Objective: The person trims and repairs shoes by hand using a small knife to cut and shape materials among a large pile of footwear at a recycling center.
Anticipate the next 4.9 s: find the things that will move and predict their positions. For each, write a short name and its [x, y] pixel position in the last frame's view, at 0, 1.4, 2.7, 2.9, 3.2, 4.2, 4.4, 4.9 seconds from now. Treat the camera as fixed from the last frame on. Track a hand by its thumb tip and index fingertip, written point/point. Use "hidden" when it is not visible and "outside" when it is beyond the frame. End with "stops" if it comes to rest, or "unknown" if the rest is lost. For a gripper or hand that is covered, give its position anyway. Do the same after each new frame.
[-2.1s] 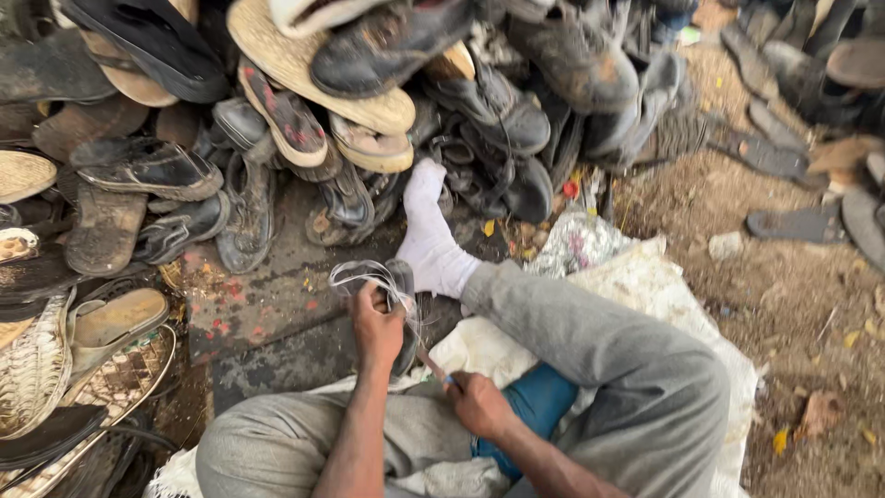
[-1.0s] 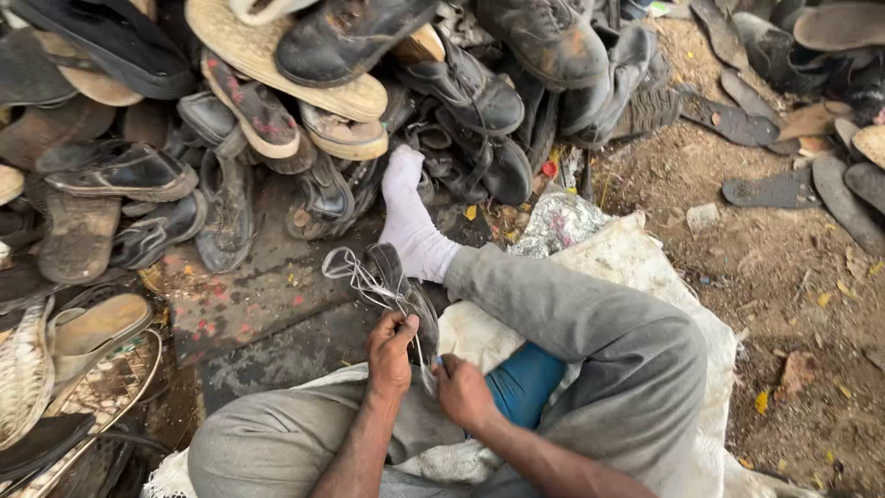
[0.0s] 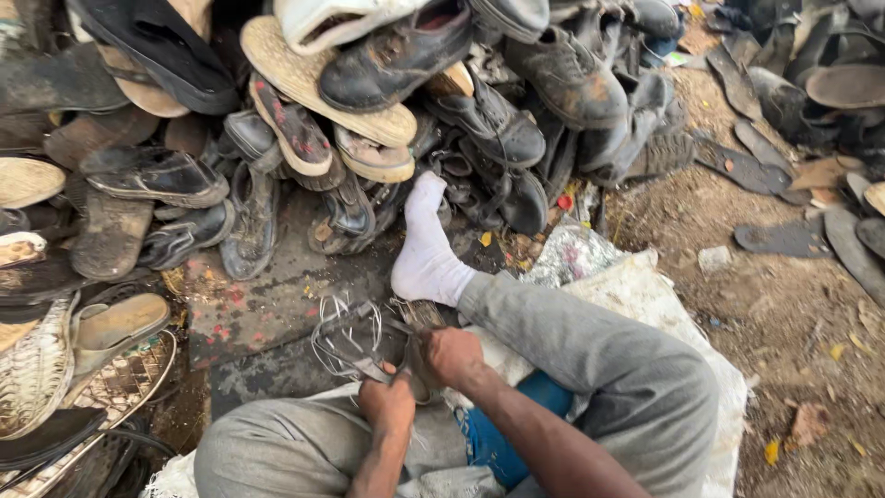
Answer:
small knife with blue handle: [412, 329] [464, 317] [451, 325] [454, 343] [438, 358] [419, 309] [405, 300] [406, 316]
black shoe with white laces: [394, 353] [432, 324] hidden hidden hidden hidden hidden hidden
worn black leather shoe: [348, 208] [348, 208] [378, 288] [365, 288] [375, 303] [388, 314] stops
left hand: [406, 365]/[394, 365] [430, 330]/[420, 342] [370, 341]/[347, 319] [398, 323]/[359, 297] [389, 320]/[386, 310] [388, 323]/[388, 326] stops
right hand: [429, 347]/[422, 336] [484, 348]/[478, 327] [471, 358]/[466, 333] [475, 374]/[470, 348] [460, 388]/[455, 360] [445, 338]/[433, 318] [424, 321]/[413, 303] [411, 320]/[403, 307]

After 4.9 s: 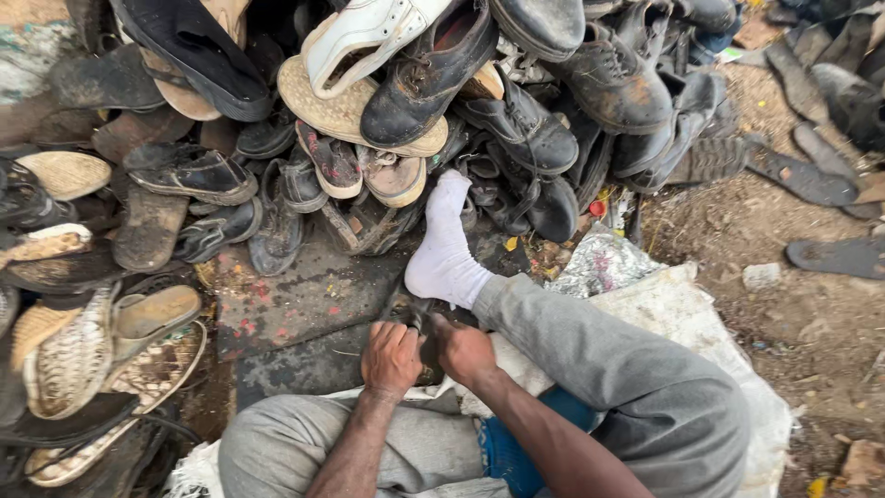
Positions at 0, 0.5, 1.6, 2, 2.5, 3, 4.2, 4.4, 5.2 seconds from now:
small knife with blue handle: [433, 329] [433, 346] [401, 299] [459, 239] [451, 291] [444, 331] [451, 372] [453, 380] [464, 392]
worn black leather shoe: [420, 336] [407, 312] [399, 342] [405, 340] [416, 319] [425, 322] [418, 323] [427, 325] [445, 324]
left hand: [421, 335]/[414, 343] [413, 329]/[402, 330] [437, 370]/[435, 352] [436, 349]/[426, 339] [431, 336]/[417, 339] [428, 329]/[420, 329] [425, 321]/[421, 325] [424, 314]/[420, 317] [430, 321]/[436, 319]
right hand: [438, 334]/[431, 321] [440, 359]/[436, 342] [422, 311]/[425, 308] [450, 258]/[452, 260] [649, 312]/[642, 299] [448, 338]/[446, 332] [454, 385]/[452, 379] [458, 400]/[457, 394] [467, 415]/[470, 402]

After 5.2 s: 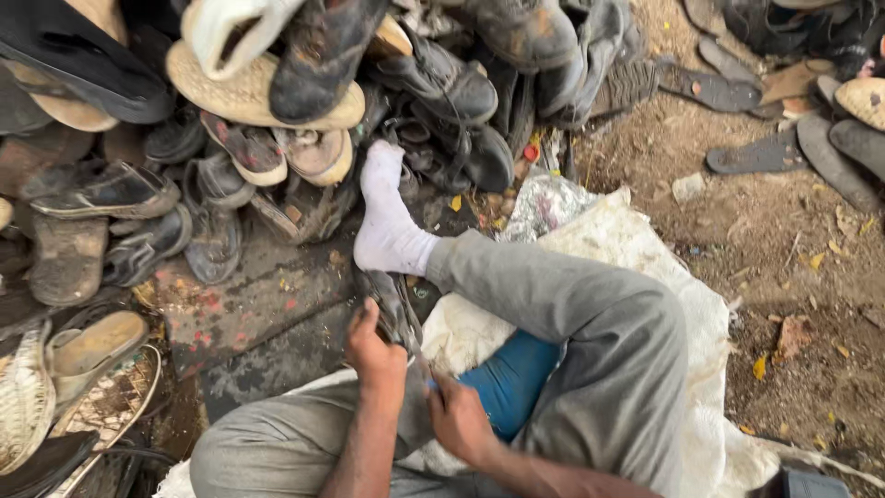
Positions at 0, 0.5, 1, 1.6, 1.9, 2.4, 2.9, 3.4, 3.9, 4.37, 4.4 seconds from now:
small knife with blue handle: [426, 373] [411, 375] [419, 389] [434, 388] [453, 373] [444, 377] [437, 375] [410, 305] [417, 341] [405, 321] [404, 318]
worn black leather shoe: [391, 313] [382, 329] [398, 318] [407, 315] [414, 315] [418, 314] [428, 327] [367, 340] [359, 345] stops
left hand: [376, 312]/[383, 309] [349, 324]/[357, 312] [395, 348]/[394, 337] [443, 353]/[419, 357] [459, 337]/[435, 345] [455, 321]/[446, 323] [440, 354]/[429, 337] [399, 300]/[389, 307] [400, 300]/[386, 308] [385, 290]/[373, 303] [386, 291]/[374, 304]
right hand: [432, 395]/[434, 381] [413, 381]/[415, 374] [420, 406]/[416, 404] [428, 390]/[428, 382] [452, 384]/[451, 380] [442, 385]/[444, 378] [434, 378]/[430, 375] [413, 318]/[407, 303] [421, 352]/[424, 346] [402, 326]/[401, 316] [403, 326]/[403, 316]

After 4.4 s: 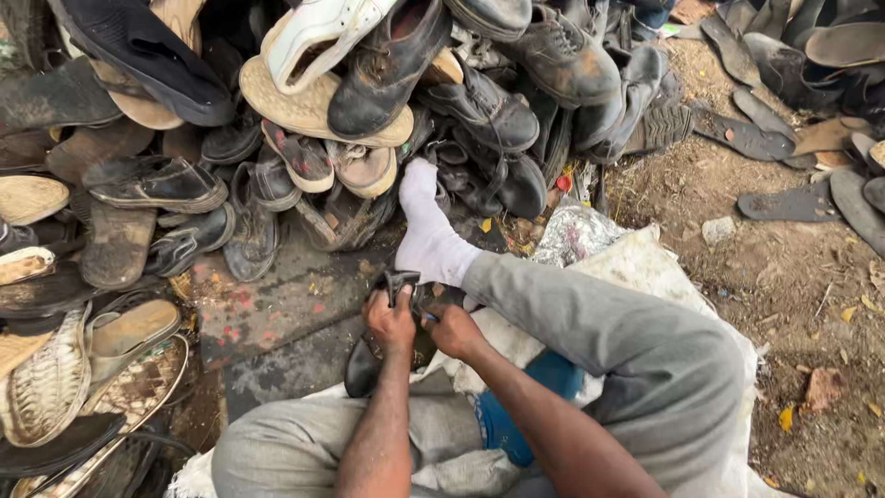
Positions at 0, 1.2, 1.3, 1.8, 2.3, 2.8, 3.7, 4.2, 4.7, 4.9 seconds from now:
small knife with blue handle: [426, 317] [436, 332] [444, 322] [418, 264] [774, 146] [454, 344] [433, 360] [447, 394] [443, 391] [429, 337]
worn black leather shoe: [382, 335] [389, 313] [386, 316] [383, 326] [401, 327] [416, 297] [405, 300] [400, 306] [365, 319] [366, 330]
left hand: [411, 288]/[398, 300] [400, 366]/[386, 360] [394, 370]/[383, 368] [391, 374]/[383, 371] [401, 350]/[395, 348] [412, 309]/[406, 314] [402, 305]/[399, 317] [395, 308]/[403, 313] [362, 318]/[366, 317] [389, 336]/[360, 341]
right hand: [425, 324]/[425, 315] [444, 352]/[446, 339] [449, 345]/[454, 332] [432, 288]/[439, 281] [521, 218]/[520, 221] [467, 365]/[465, 369] [439, 368]/[442, 366] [451, 415]/[455, 414] [444, 412]/[443, 413] [440, 359]/[437, 346]

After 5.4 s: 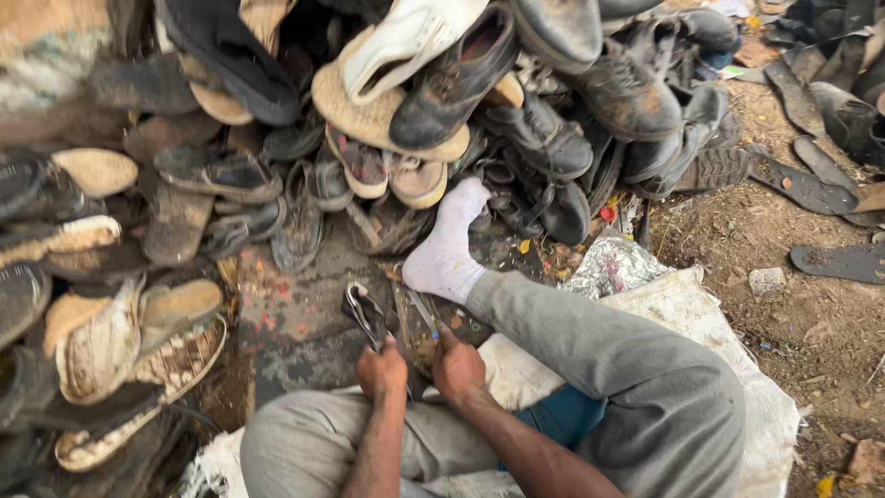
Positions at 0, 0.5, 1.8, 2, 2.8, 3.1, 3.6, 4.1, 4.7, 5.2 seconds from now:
small knife with blue handle: [426, 318] hidden [448, 374] [453, 367] [472, 342] [482, 344] [474, 346] [471, 358] [505, 335] [493, 337]
worn black leather shoe: [376, 329] [383, 347] hidden hidden hidden hidden hidden hidden hidden hidden
small dusty black shoe with brown lining: [329, 181] [329, 181] [329, 181] [329, 181] [329, 181] [318, 192] [396, 349] [404, 323] [404, 332] [404, 332]
white lace-up shoe: [412, 39] [412, 39] [412, 39] [412, 39] [412, 39] [412, 39] [412, 39] [412, 39] [430, 293] [272, 166]
left hand: [388, 334]/[379, 346] [401, 345]/[379, 355] [581, 317]/[542, 284] [520, 322]/[493, 301] [277, 266]/[235, 274] [357, 246]/[347, 250] [466, 369]/[465, 364] [415, 350]/[399, 338] [410, 310]/[414, 258] [285, 204]/[218, 182]
right hand: [433, 345]/[434, 322] [419, 351]/[413, 333] [474, 392]/[463, 371] [500, 378]/[495, 356] [493, 369]/[490, 346] [501, 380]/[499, 349] [491, 376]/[490, 350] [491, 388]/[487, 361] [509, 362]/[512, 340] [497, 360]/[500, 339]

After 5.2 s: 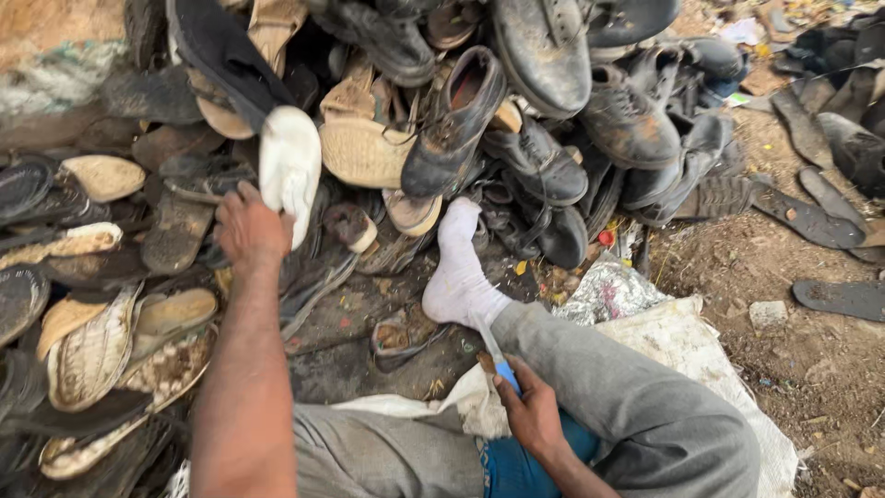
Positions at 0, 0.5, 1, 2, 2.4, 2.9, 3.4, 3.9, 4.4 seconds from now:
small knife with blue handle: [496, 354] [467, 372] [424, 348] [439, 370] [460, 387] [458, 383] [456, 387] [454, 390] [465, 398]
small dusty black shoe with brown lining: [407, 336] [413, 336] [410, 341] [420, 339] [441, 336] [443, 341] [445, 339] [453, 338] [456, 347]
white lace-up shoe: [289, 173] [317, 192] stops
left hand: [299, 210]/[236, 185] [410, 360]/[402, 347] [399, 359]/[399, 356] [428, 362]/[421, 360] [454, 356]/[450, 352] [459, 354]/[454, 347] [451, 358]/[446, 351] [435, 347]/[433, 341] [439, 362]/[445, 347]
right hand: [498, 378]/[503, 358] [486, 399]/[486, 385] [430, 364]/[431, 363] [440, 387]/[444, 390] [461, 398]/[461, 394] [461, 403]/[463, 390] [457, 397]/[461, 398] [455, 406]/[457, 397] [466, 418]/[470, 404]

